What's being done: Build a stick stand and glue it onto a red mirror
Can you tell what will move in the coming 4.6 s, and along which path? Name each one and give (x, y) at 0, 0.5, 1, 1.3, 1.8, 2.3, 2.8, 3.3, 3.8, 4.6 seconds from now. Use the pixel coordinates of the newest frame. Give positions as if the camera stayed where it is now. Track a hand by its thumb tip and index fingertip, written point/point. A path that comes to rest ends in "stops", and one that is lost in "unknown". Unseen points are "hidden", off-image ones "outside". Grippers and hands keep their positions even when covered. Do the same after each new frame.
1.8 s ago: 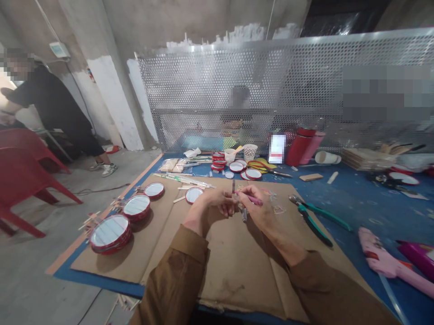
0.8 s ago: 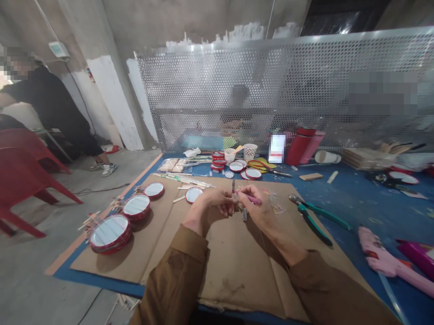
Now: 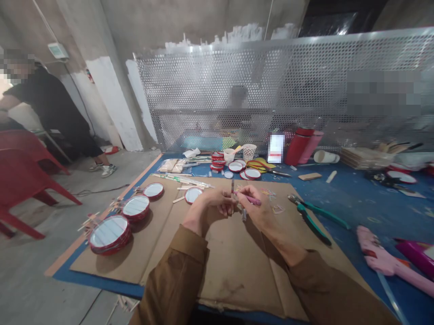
right hand: (238, 193)/(239, 197) (238, 192)/(239, 197) (239, 192)/(241, 197) (237, 193)/(239, 198) (239, 193)/(240, 198) (237, 194)/(239, 198) (240, 192)/(240, 195) (238, 193)/(239, 195) (237, 194)/(237, 196) (237, 192)/(240, 186)

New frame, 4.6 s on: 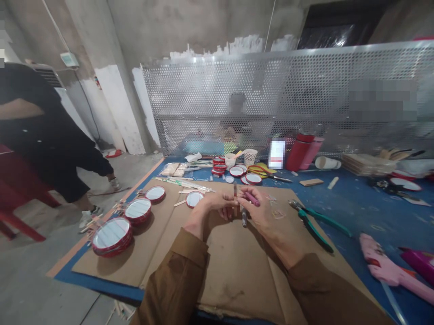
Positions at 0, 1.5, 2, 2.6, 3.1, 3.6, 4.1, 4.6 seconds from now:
pink marker pen: (250, 197) (266, 193) (272, 197) (271, 201) stops
silver marker pen: (244, 216) (244, 216) (244, 216) (238, 216) (254, 200) (253, 200) (250, 199) (254, 201)
left hand: (244, 205)/(236, 213) (238, 211)/(236, 215) stops
right hand: (237, 196)/(241, 191) (256, 182)/(252, 186) (273, 195)/(265, 192) (244, 205)/(240, 204) (250, 189)/(248, 190) (245, 191)/(243, 191) (244, 191)/(243, 190) (246, 190)/(245, 193)

